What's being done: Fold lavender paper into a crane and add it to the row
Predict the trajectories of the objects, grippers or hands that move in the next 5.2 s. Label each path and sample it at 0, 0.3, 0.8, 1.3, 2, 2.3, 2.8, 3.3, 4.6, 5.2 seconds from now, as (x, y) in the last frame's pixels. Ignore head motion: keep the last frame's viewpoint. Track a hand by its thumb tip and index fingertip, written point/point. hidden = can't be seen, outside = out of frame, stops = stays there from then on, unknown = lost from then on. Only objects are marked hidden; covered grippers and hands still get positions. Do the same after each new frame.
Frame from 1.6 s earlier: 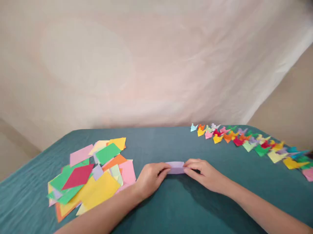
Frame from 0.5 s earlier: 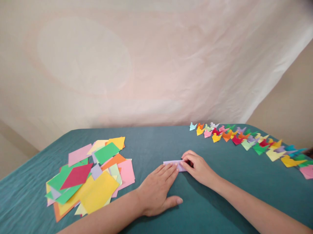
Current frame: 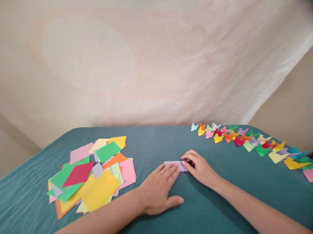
right hand: (185, 162)/(182, 161) (184, 162)/(180, 162) (185, 159)/(182, 162) (185, 158)/(183, 162) (185, 163)/(180, 162) (184, 169)/(178, 168) (184, 170)/(177, 167) (184, 174)/(176, 174) (190, 174)/(184, 175) (189, 174)/(184, 176)

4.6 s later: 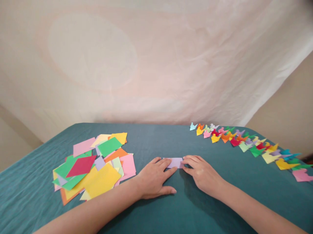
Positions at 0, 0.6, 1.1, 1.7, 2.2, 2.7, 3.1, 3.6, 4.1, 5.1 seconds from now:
left hand: (177, 194)/(178, 168) (172, 185)/(170, 171) (170, 181)/(166, 172) (168, 167)/(168, 160) (169, 170)/(172, 155) (171, 169)/(177, 164) (170, 168)/(173, 170) (166, 164)/(169, 168) (167, 167)/(171, 168) (169, 162)/(172, 165)
right hand: (187, 170)/(181, 171) (186, 170)/(181, 171) (188, 168)/(182, 171) (193, 165)/(183, 166) (185, 171)/(180, 155) (189, 176)/(178, 163) (191, 176)/(179, 162) (191, 171)/(179, 161) (187, 173)/(179, 173) (186, 163)/(186, 171)

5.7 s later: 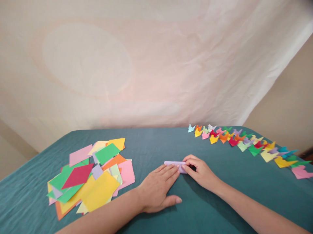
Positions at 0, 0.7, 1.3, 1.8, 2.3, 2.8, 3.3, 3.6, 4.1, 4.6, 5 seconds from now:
right hand: (185, 166)/(185, 172) (183, 163)/(181, 165) (184, 164)/(181, 164) (188, 161)/(182, 163) (188, 161)/(182, 164) (186, 166)/(178, 164) (184, 166)/(179, 165) (184, 166)/(180, 165) (185, 166)/(180, 165) (185, 171)/(180, 171) (186, 170)/(180, 171)

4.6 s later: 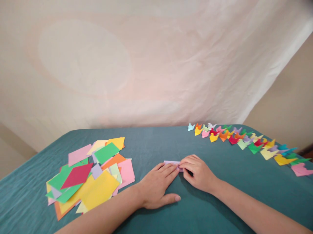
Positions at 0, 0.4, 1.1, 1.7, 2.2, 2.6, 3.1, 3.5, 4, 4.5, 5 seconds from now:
left hand: (181, 200)/(183, 171) (176, 193)/(178, 168) (177, 193)/(179, 168) (177, 194)/(178, 168) (177, 194)/(180, 172) (177, 193)/(181, 172) (175, 190)/(177, 173) (170, 186)/(170, 175) (168, 186)/(165, 177) (169, 175)/(169, 161) (171, 174)/(168, 162)
right hand: (185, 169)/(180, 170) (186, 169)/(179, 170) (184, 175)/(175, 174) (189, 175)/(185, 176) (188, 177)/(186, 178) (188, 177)/(180, 174) (186, 177)/(181, 173) (186, 176)/(181, 173) (185, 176)/(182, 175) (185, 176)/(183, 177) (188, 175)/(179, 175)

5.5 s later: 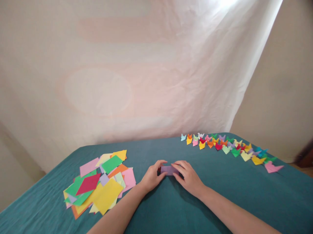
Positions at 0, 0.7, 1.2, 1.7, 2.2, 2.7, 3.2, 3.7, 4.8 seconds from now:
lavender origami paper: (169, 170) (174, 172) (171, 172) (173, 176) (172, 175) (172, 176) (172, 178) (172, 178) (173, 175)
left hand: (166, 174)/(167, 163) (170, 171)/(166, 158) (169, 169)/(166, 158) (171, 173)/(171, 160) (171, 174)/(173, 167) (171, 172)/(170, 161) (171, 173)/(171, 164) (170, 172)/(171, 164) (173, 172)/(172, 178)
right hand: (176, 173)/(171, 165) (177, 168)/(177, 174) (175, 170)/(176, 175) (177, 167)/(176, 171) (178, 164)/(177, 170) (175, 168)/(177, 173) (175, 169)/(177, 174) (175, 169)/(176, 175) (176, 167)/(178, 173)

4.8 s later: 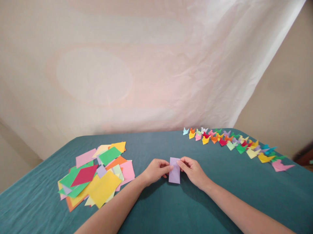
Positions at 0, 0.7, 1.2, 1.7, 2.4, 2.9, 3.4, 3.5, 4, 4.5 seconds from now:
lavender origami paper: (175, 170) (175, 170) (176, 162) (175, 161) (171, 156) (170, 155) (174, 157) (174, 157) (173, 158) (174, 160)
left hand: (175, 168)/(173, 173) (175, 168)/(171, 173) (174, 163)/(170, 169) (173, 162)/(171, 169) (168, 157)/(166, 164) (167, 157)/(167, 162) (175, 164)/(173, 168) (174, 163)/(172, 168) (170, 159)/(167, 165) (151, 145)/(155, 146)
right hand: (179, 162)/(180, 168) (179, 162)/(179, 168) (174, 168)/(174, 167) (172, 166)/(173, 171) (173, 167)/(172, 172) (172, 167)/(171, 167) (174, 167)/(173, 171) (173, 167)/(174, 171) (174, 168)/(175, 173) (174, 170)/(175, 174)

